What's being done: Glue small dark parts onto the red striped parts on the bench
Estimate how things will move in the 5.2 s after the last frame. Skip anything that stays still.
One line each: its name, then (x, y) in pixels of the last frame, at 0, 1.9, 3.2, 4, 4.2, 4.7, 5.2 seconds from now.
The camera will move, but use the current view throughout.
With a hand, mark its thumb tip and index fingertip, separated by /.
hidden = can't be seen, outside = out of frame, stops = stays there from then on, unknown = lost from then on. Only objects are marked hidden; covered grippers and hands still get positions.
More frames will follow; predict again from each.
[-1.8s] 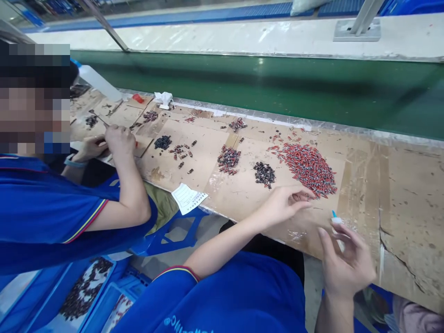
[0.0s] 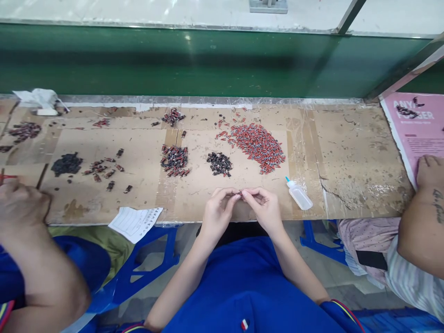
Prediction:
clear glue bottle with teal tip: (300, 195) (300, 195) (265, 188) (261, 187) (260, 187) (266, 187) (295, 194)
small dark part: (240, 192) (336, 166) (338, 170) stops
small dark part: hidden (129, 184) (235, 192) (235, 192) (235, 192) (235, 192) (233, 185)
left hand: (238, 196)/(239, 195) (133, 186)/(134, 181) (232, 194)/(232, 190) (231, 194)/(232, 190) (232, 194)/(232, 191) (231, 195)/(232, 192) (261, 175)/(261, 176)
right hand: (242, 194)/(242, 196) (302, 176)/(314, 169) (257, 187)/(258, 189) (255, 185)/(255, 188) (253, 186)/(253, 189) (262, 184)/(262, 189) (286, 195)/(299, 196)

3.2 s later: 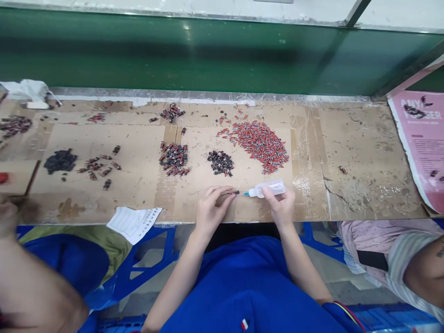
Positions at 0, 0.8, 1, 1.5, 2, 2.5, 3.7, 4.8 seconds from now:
clear glue bottle with teal tip: (268, 190) (264, 188) (263, 189) (270, 189) (298, 195) (294, 191) stops
small dark part: (237, 192) (237, 192) (236, 192) (237, 192) (235, 185) (234, 178) (240, 193) (243, 195)
small red striped part: hidden hidden hidden hidden (265, 174) (248, 173) (245, 193) (245, 195)
left hand: (234, 195)/(234, 190) (233, 195)/(234, 191) (234, 194)/(233, 191) (233, 195)/(233, 192) (264, 175)/(263, 176) (247, 173)/(246, 175) (234, 193)/(237, 193) (241, 200)/(240, 197)
right hand: (260, 188)/(261, 190) (258, 186)/(258, 189) (256, 187)/(256, 189) (265, 185)/(265, 190) (289, 196)/(302, 197) (277, 196)/(279, 194) (245, 192)/(245, 193) (246, 198)/(244, 198)

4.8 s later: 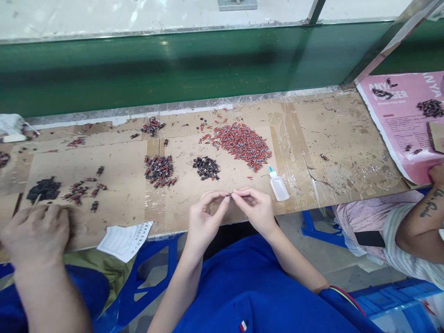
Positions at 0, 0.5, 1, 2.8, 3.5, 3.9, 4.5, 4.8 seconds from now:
clear glue bottle with teal tip: (279, 187) (279, 187) (279, 187) (279, 187) (279, 187) (282, 184) (315, 183) (342, 188)
small dark part: (230, 194) (255, 186) (323, 152) hidden hidden hidden hidden hidden
handful of dark and red parts: (85, 191) (85, 191) (87, 182) hidden (338, 158) stops
left hand: (228, 199)/(228, 196) (243, 196)/(234, 180) (115, 173)/(73, 180) (368, 168)/(354, 156) (176, 191)/(180, 187) (167, 167)/(172, 165) (176, 158)/(179, 155) (281, 160)/(282, 153)
right hand: (232, 196)/(230, 196) (260, 188)/(257, 188) (315, 159)/(324, 150) unknown

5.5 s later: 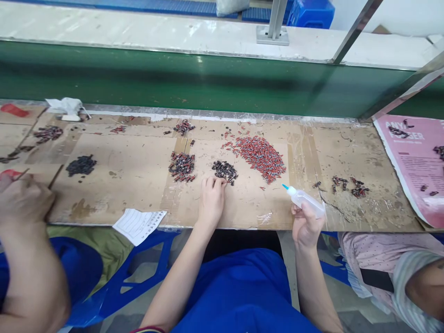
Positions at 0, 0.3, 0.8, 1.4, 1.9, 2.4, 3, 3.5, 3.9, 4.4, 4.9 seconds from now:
clear glue bottle with teal tip: (305, 202) (299, 200) (294, 201) (281, 199) (259, 200) (256, 199) (257, 199) (272, 203) stops
small red striped part: hidden hidden hidden hidden hidden hidden hidden hidden hidden (251, 185) (236, 199)
left hand: (225, 183)/(227, 183) (227, 184)/(228, 185) (235, 182)/(235, 180) (235, 205)/(236, 206) (230, 205)/(230, 201) (230, 205)/(230, 202) (230, 204)/(230, 203) (231, 205)/(230, 201) (230, 204)/(230, 204) (230, 201)/(230, 197) (232, 203)/(233, 200)
right hand: (301, 201)/(302, 197) (294, 199)/(294, 195) (290, 199)/(289, 196) (278, 197)/(275, 200) (252, 198)/(253, 200) (250, 198)/(251, 200) (250, 198)/(251, 201) (264, 203)/(269, 198) (266, 187)/(265, 189) (252, 186)/(247, 187) (237, 199)/(232, 200)

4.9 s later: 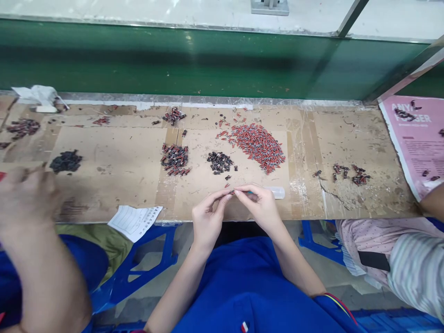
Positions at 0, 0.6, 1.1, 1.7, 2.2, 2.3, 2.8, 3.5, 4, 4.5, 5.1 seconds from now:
clear glue bottle with teal tip: (275, 192) (275, 192) (275, 192) (275, 189) (295, 189) (293, 187) (273, 188) (242, 190) (242, 189) (240, 190) (270, 188)
small dark part: (232, 191) (232, 191) (231, 192) (194, 167) hidden hidden hidden hidden hidden hidden hidden
small dark part: hidden hidden hidden hidden (228, 177) (228, 177) (227, 188) (219, 196) (219, 196) (219, 196) (226, 186)
left hand: (230, 196)/(231, 192) (234, 196)/(232, 191) (229, 193)/(227, 191) (197, 167)/(199, 165) (227, 176)/(231, 177) (228, 175)/(232, 176) (225, 190)/(226, 191) (216, 198)/(214, 193) (216, 198)/(214, 194) (216, 197)/(215, 194) (225, 188)/(224, 188)
right hand: (235, 192)/(230, 192) (237, 192)/(233, 195) (238, 196)/(234, 191) (268, 196)/(271, 185) (293, 187)/(289, 184) (293, 185)/(288, 182) (269, 186)/(269, 190) (236, 189)/(240, 192) (236, 189)/(240, 192) (235, 190)/(239, 194) (266, 191)/(274, 188)

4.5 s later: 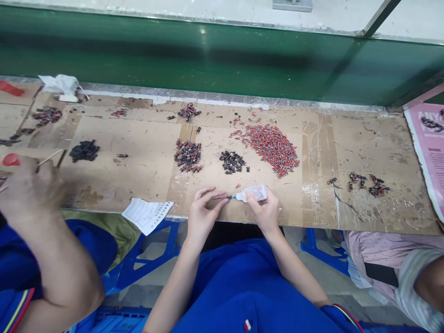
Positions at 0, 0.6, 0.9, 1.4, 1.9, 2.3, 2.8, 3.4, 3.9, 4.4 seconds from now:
clear glue bottle with teal tip: (253, 193) (283, 194) (286, 195) stops
small dark part: (230, 197) (237, 187) (238, 192) (228, 196) (236, 197) (236, 199) (240, 195) (240, 196) (200, 166) hidden
small red striped part: (239, 186) (243, 191) (245, 193) (241, 195) (238, 196) (237, 200) (242, 196) (242, 196) hidden hidden
left hand: (226, 198)/(225, 195) (235, 189)/(235, 189) (240, 190)/(242, 195) (225, 198)/(227, 194) (233, 199)/(234, 198) (234, 200)/(233, 200) (239, 201)/(239, 198) (239, 200)/(238, 198) (206, 169)/(205, 165) (232, 180)/(234, 182)
right hand: (247, 192)/(250, 197) (278, 197)/(287, 193) (261, 198)/(260, 195) (242, 195)/(240, 198) (239, 198)/(239, 200) (238, 201)/(242, 203) (241, 199)/(245, 201) (240, 199)/(242, 201) (278, 195)/(288, 184) (281, 199)/(286, 188)

